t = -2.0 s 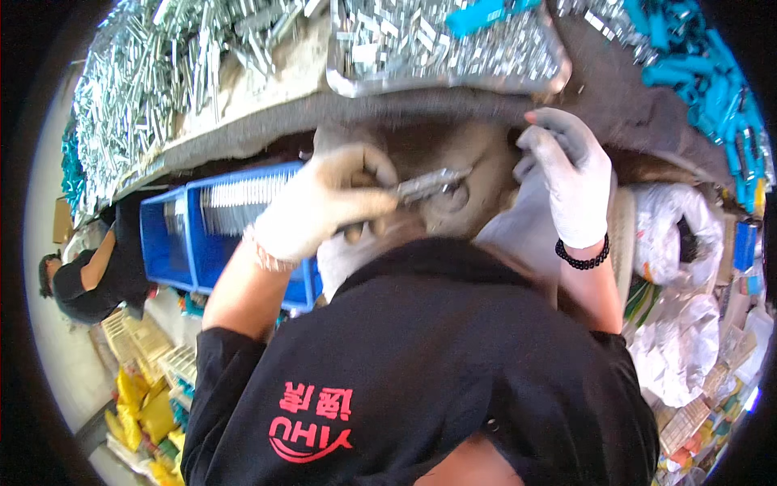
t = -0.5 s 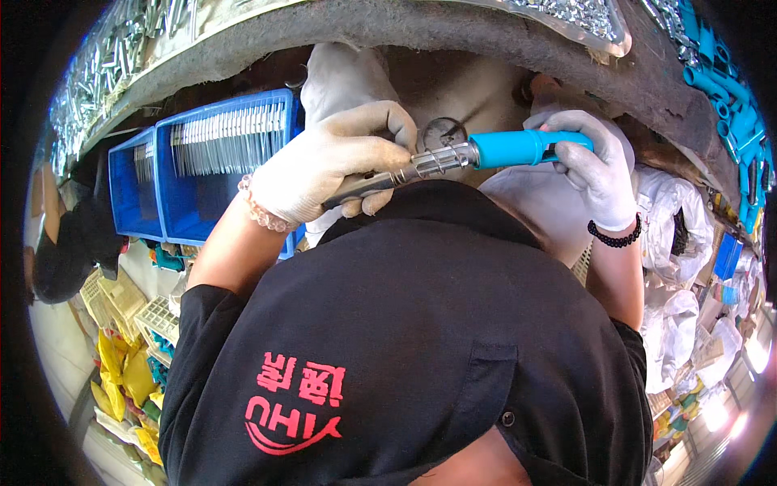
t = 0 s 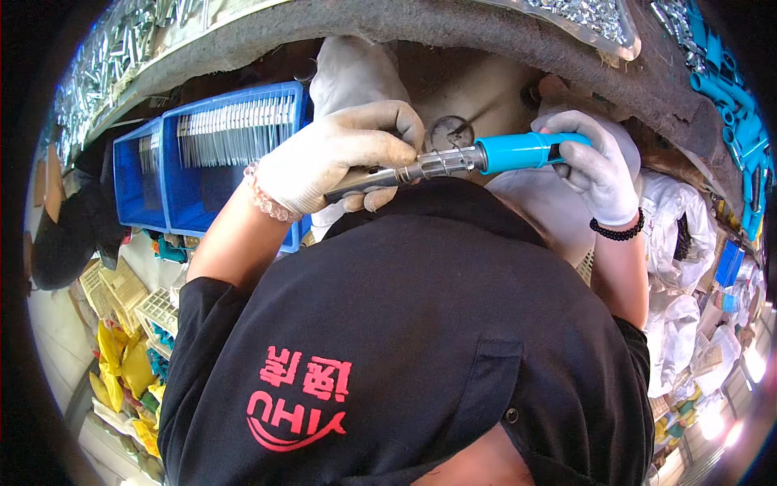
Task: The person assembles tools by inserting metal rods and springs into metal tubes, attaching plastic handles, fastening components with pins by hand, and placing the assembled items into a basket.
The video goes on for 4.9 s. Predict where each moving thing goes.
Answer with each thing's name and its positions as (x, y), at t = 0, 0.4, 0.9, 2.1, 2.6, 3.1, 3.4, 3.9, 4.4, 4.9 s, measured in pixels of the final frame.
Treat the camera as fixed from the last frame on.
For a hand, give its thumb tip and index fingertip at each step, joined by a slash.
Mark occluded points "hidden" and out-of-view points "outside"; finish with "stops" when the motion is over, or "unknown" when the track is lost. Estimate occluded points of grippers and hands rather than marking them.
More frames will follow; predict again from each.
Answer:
steel tube with inner rod: (403, 174) (399, 175) (409, 176) (390, 195) (387, 200) (402, 204) (408, 206) (398, 212) (369, 198) (325, 188)
teal slotted plastic sleeve: (532, 151) (526, 153) (493, 166) (449, 141) (444, 144) (458, 152) (460, 157) (458, 162) (467, 134) (344, 80)
small steel pin: hidden hidden hidden (491, 138) (461, 139) hidden hidden hidden hidden hidden
left hand: (408, 152)/(412, 157) (408, 159)/(409, 162) (432, 141)/(438, 141) (438, 154)/(448, 149) (436, 158)/(446, 153) (447, 181)/(456, 151) (452, 183)/(467, 155) (445, 189)/(465, 163) (457, 163)/(477, 139) (330, 112)/(357, 85)
right hand: (564, 143)/(546, 130) (561, 152)/(543, 139) (519, 167)/(514, 149) (506, 144)/(498, 132) (474, 143)/(479, 133) (468, 170)/(476, 139) (474, 173)/(478, 149) (473, 178)/(483, 157) (478, 155)/(492, 118) outside

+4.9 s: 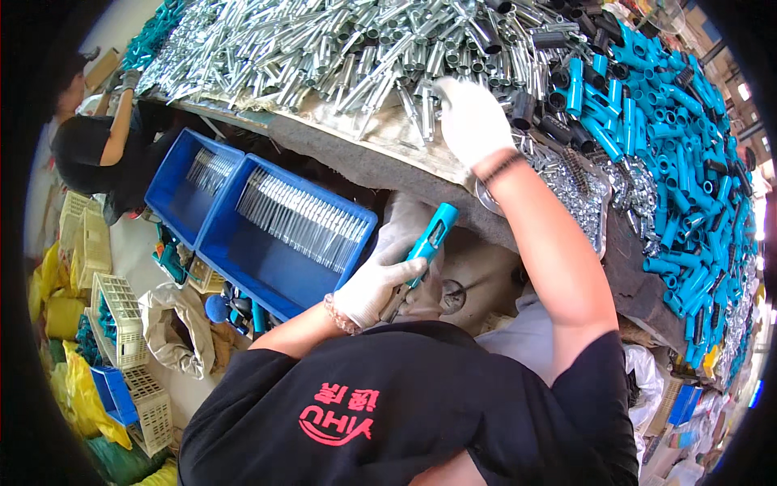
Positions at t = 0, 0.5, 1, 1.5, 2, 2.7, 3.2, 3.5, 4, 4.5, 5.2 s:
steel tube with inner rod: (395, 304) (372, 293) (420, 308) (431, 312) (439, 317) (469, 309) (472, 314) (468, 318) (444, 314) (451, 310) (458, 286)
teal slotted plastic sleeve: (430, 242) (406, 222) (473, 245) (485, 255) (489, 267) (509, 254) (513, 261) (516, 269) (484, 261) (498, 247) (483, 211)
slotted steel rod: hidden (503, 84) (581, 355) (617, 285) (585, 194) (562, 184) stops
left hand: (426, 262)/(434, 248) (397, 248)/(411, 225) (470, 266)/(478, 260) (479, 276)/(486, 269) (486, 270)/(483, 278) (508, 250)/(510, 268) (506, 253)/(518, 248) (508, 276)/(513, 252) (485, 250)/(490, 267) (483, 223)/(513, 252) (462, 190)/(500, 218)
right hand: (445, 102)/(441, 91) (497, 108)/(486, 90) (522, 306)/(529, 283) (589, 306)/(610, 278) (603, 210)/(598, 193) (569, 229)/(572, 221) (523, 274)/(528, 270) (520, 285)/(524, 277) (564, 225)/(567, 216) (535, 261)/(543, 249) (452, 295)/(443, 307)

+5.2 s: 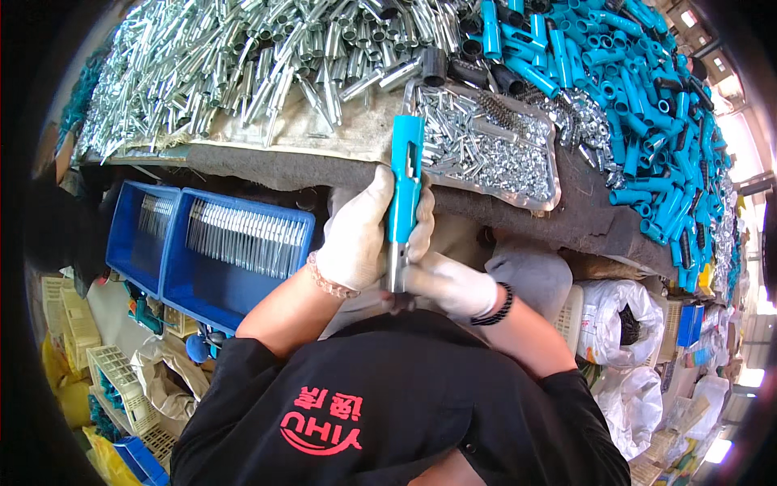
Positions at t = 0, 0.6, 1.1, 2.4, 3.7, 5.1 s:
steel tube with inner rod: (397, 267) (352, 283) hidden hidden hidden hidden
teal slotted plastic sleeve: (404, 179) (360, 207) (422, 299) (444, 228) (463, 229) (414, 294)
black grip sleeve: (506, 80) (472, 58) (471, 274) (477, 222) (520, 237) (451, 297)
coil spring: hidden hidden hidden (512, 215) (475, 214) hidden
left hand: (374, 162)/(427, 181) (339, 195)/(375, 211) (432, 278)/(449, 293) (458, 252)/(451, 215) (473, 257)/(449, 238) (437, 320)/(438, 274)
right hand: (394, 278)/(392, 292) (476, 69)/(485, 54) (460, 295)/(473, 249) (537, 218)/(532, 204) (705, 228)/(711, 212) (537, 303)/(526, 271)

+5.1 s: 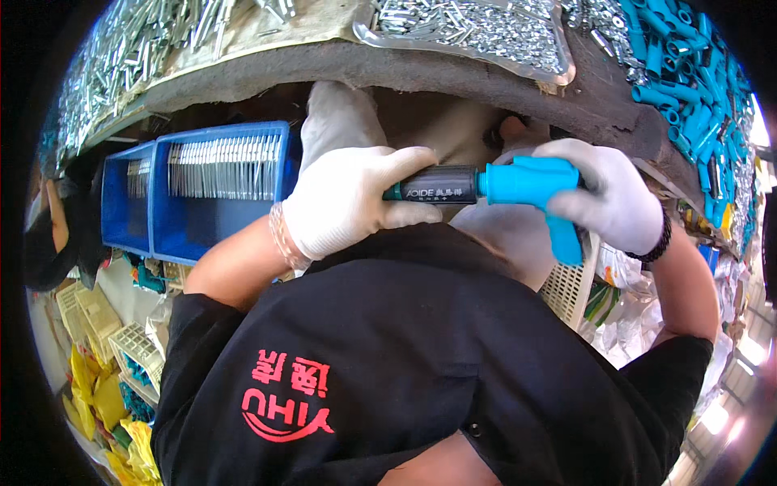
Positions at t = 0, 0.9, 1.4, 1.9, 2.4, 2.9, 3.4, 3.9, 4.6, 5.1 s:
steel tube with inner rod: hidden hidden hidden (404, 186) (398, 175) (391, 164) (399, 141) (418, 172) (413, 154) (422, 159)
teal slotted plastic sleeve: (398, 190) (434, 196) (443, 199) (367, 144) (350, 142) (334, 140) (333, 138) (354, 161) (349, 149) (357, 151)
black grip sleeve: (438, 186) (450, 198) (464, 205) (316, 91) (382, 204) (261, 100) (266, 141) (287, 151) (282, 151) (296, 147)
teal pistol-grip handle: (543, 192) (542, 206) (539, 199) outside (484, 167) (144, 63) (182, 162) (190, 165) (189, 177) (210, 159)
steel threaded nozzle: hidden hidden hidden (608, 30) (513, 14) (600, 54) (456, 147) (464, 184) (455, 159) (474, 166)
left hand: (429, 222)/(427, 164) (427, 202)/(436, 168) (451, 223)/(462, 184) (400, 133)/(403, 105) (406, 232)/(406, 221) (333, 109)/(352, 98) (310, 112)/(367, 112) (349, 144)/(380, 133) (343, 134)/(374, 124) (363, 143)/(389, 132)
right hand: (558, 198)/(540, 155) (638, 189)/(620, 145) (634, 174)/(614, 141) (605, 34)/(608, 33) (535, 13)/outside (588, 83)/(586, 36) (450, 166)/(464, 141) (464, 161)/(460, 152) (461, 157)/(458, 153) (471, 171)/(472, 160)

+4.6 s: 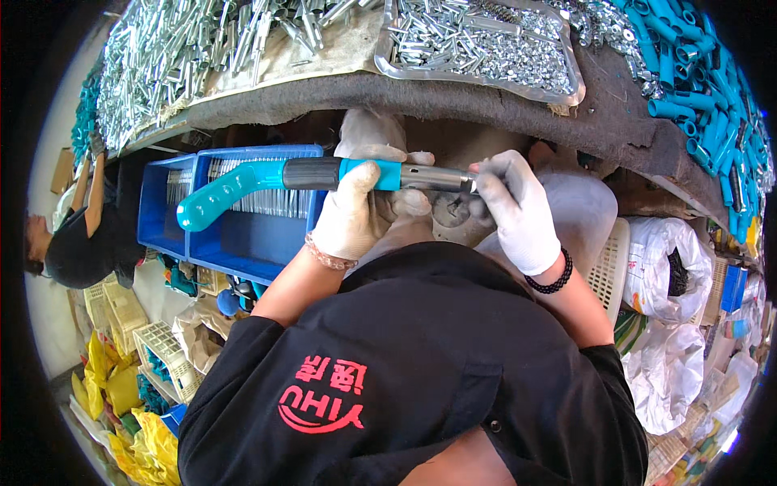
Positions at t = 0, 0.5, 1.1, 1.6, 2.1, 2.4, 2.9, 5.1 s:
steel tube with inner rod: (431, 179) (440, 184) (448, 187) (450, 184) (449, 184) (445, 190) (455, 198) hidden
teal slotted plastic sleeve: (373, 174) (380, 175) (395, 178) (392, 173) (391, 173) (393, 180) (403, 182) hidden
black grip sleeve: (312, 174) (325, 170) (340, 174) (337, 171) (333, 171) (338, 174) (343, 169) hidden
teal pistol-grip handle: (227, 191) (247, 177) (259, 181) (255, 179) (253, 180) (255, 179) (252, 172) hidden
steel threaded nozzle: (471, 183) (491, 190) (488, 188) (494, 188) (492, 190) (485, 193) (493, 201) hidden
left hand: (366, 160)/(396, 151) (385, 169)/(410, 159) (393, 167)/(417, 157) (389, 167)/(415, 158) (391, 171)/(414, 159) (395, 178)/(416, 164) (413, 182)/(435, 172) (477, 212)/(475, 209)
right hand: (477, 181)/(474, 178) (488, 195)/(488, 184) (488, 187)/(487, 190) (498, 186)/(492, 184) (479, 198)/(488, 190) (479, 196)/(484, 196) (476, 202)/(497, 203) (488, 218)/(490, 221)

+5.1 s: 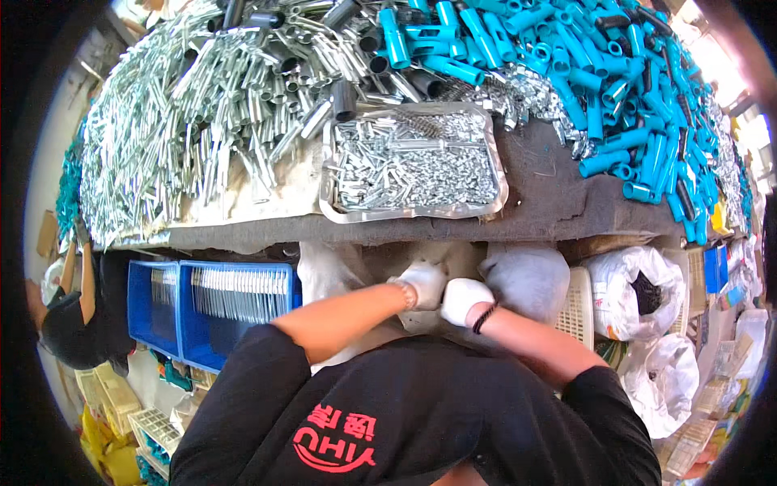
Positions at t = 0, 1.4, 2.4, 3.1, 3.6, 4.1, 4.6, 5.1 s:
slotted steel rod: (421, 145) hidden hidden hidden hidden (473, 142) (419, 180) (426, 186)
plain steel tube: hidden hidden hidden hidden hidden (233, 112) (286, 194) (268, 169)
left hand: (437, 297)/(435, 294) (414, 297)/(412, 269) (394, 304)/(391, 279) (293, 264)/(288, 241) (244, 176)/(238, 165) (246, 115)/(227, 110) (276, 193)/(293, 174) (257, 163)/(272, 152)
right hand: (446, 303)/(449, 304) (515, 301)/(519, 296) (490, 283)/(494, 277) (473, 176)/(468, 158) (495, 152)/(495, 140) (500, 135)/(501, 131) (451, 207)/(447, 199) (464, 210)/(458, 204)

